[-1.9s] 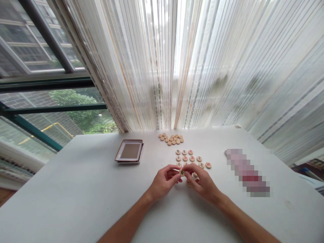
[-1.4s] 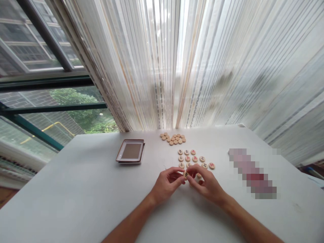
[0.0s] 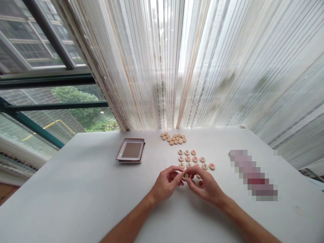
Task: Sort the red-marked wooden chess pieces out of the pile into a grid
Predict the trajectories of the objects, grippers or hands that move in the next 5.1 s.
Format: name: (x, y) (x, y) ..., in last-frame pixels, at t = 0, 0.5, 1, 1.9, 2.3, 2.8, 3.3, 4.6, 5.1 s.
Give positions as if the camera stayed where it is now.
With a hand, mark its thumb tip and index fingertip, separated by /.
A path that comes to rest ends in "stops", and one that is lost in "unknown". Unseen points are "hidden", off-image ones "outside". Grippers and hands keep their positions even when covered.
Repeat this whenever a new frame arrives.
left hand: (184, 174)/(185, 172) (184, 176)/(184, 171) (182, 172)/(183, 172) (187, 184)/(189, 175) (186, 179)/(185, 171) (184, 176)/(182, 173) (185, 177)/(184, 169) (181, 180)/(184, 175) (183, 180)/(184, 179)
right hand: (188, 179)/(186, 174) (188, 179)/(186, 174) (186, 180)/(184, 174) (187, 177)/(189, 178) (189, 178)/(186, 174) (186, 181)/(185, 178) (188, 177)/(185, 173) (207, 155)/(204, 154) (206, 157)/(203, 156)

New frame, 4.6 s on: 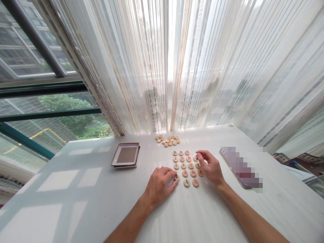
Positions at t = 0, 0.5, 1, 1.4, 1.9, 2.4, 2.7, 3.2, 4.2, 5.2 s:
round wooden chess piece with black character: (157, 138) (157, 138) (157, 138) (157, 138) (157, 138) (157, 138) (158, 137) (163, 148) (183, 195) (183, 196)
left hand: (176, 180)/(179, 175) (178, 180)/(179, 179) (177, 178)/(179, 176) (176, 178)/(178, 175) (177, 177)/(177, 173) (165, 155)/(166, 149) (157, 142)/(160, 135) (155, 154)/(158, 152) (181, 189)/(186, 191) (184, 198)/(183, 191)
right hand: (198, 154)/(196, 153) (197, 156)/(195, 155) (192, 163)/(189, 162) (185, 178)/(178, 178) (186, 172)/(182, 172) (206, 148)/(202, 150) (205, 148)/(201, 150) (206, 148)/(202, 151) (187, 200)/(184, 191) (188, 199)/(185, 192)

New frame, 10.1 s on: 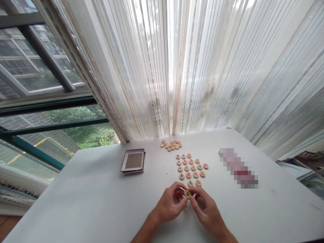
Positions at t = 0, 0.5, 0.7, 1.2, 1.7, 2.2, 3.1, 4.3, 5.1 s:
left hand: (190, 200)/(188, 192) (191, 203)/(190, 195) (190, 202)/(190, 194) (189, 196)/(188, 193) (187, 193)/(188, 191) (188, 195)/(187, 192) (188, 198)/(188, 191) (189, 198)/(188, 191) (186, 191)/(186, 191)

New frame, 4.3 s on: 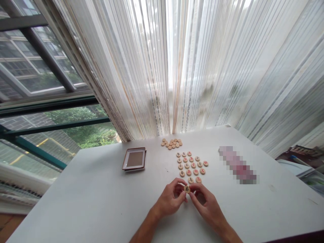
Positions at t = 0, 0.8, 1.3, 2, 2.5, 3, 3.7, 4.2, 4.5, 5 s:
round wooden chess piece with black character: (187, 189) (186, 190) (186, 190) (187, 190) (188, 191) (181, 181) (184, 184) stops
left hand: (189, 193)/(188, 187) (186, 187)/(186, 187) (187, 188)/(186, 188) (190, 193)/(189, 187) (189, 190)/(188, 188) (183, 180)/(182, 180) (184, 186)/(184, 183) stops
right hand: (191, 193)/(189, 189) (191, 193)/(188, 189) (190, 194)/(187, 192) (193, 190)/(189, 188) (192, 191)/(189, 190) (210, 188)/(208, 185) (214, 187)/(211, 185) (211, 189)/(206, 182) (198, 195)/(193, 182) (199, 194)/(194, 180)

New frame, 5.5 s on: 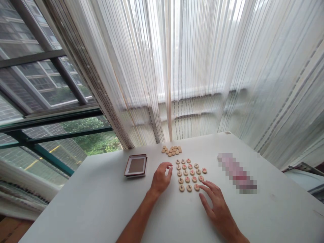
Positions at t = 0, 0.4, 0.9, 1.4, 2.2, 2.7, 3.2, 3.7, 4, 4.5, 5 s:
round wooden chess piece with black character: (163, 151) (164, 151) (166, 170) (188, 193) (188, 196) (175, 169) (174, 170) (177, 173) (176, 174) stops
left hand: (171, 169)/(173, 166) (165, 157)/(166, 149) (169, 171)/(170, 168) (187, 191)/(187, 193) (188, 196)/(187, 194) (175, 170)/(177, 168) (175, 174)/(176, 168) (178, 180)/(180, 174) (178, 178)/(178, 172) (174, 175)/(175, 171) (175, 174)/(175, 173)
right hand: (202, 196)/(199, 186) (207, 192)/(206, 187) (210, 191)/(208, 187) (194, 203)/(190, 194) (192, 204)/(188, 195) (178, 173)/(177, 170) (178, 174)/(175, 169) (178, 174)/(178, 175) (179, 174)/(178, 173) (178, 177)/(176, 172) (178, 180)/(175, 175)

